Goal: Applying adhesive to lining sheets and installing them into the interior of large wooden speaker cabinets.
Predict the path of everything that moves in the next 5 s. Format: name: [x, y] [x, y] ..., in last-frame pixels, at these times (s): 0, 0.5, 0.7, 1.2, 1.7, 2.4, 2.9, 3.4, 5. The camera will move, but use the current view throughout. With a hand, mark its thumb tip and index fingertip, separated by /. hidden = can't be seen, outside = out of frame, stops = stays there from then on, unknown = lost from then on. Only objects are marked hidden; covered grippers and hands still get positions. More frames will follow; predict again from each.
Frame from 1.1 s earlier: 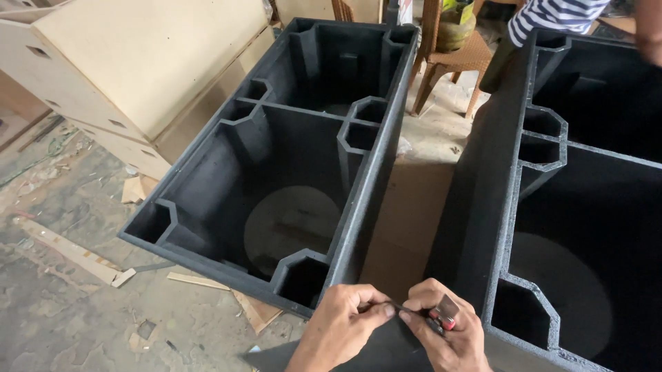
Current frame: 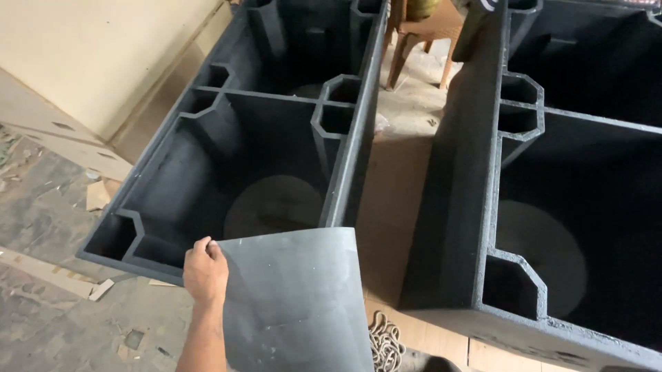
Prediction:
grey lining sheet: [295, 305] [289, 275] stops
narrow dark grey lining strip: hidden hidden hidden [507, 359] outside [571, 352] [558, 297] [570, 274] hidden
red-handled utility knife: hidden hidden hidden outside outside outside [600, 322] [592, 274] hidden
left hand: [209, 244]/[210, 243] [249, 232]/[267, 248] [454, 334]/[500, 355] [548, 357]/outside outside/[581, 364] [551, 320]/[546, 315] [531, 271]/[528, 268] [537, 267]/[528, 243] outside

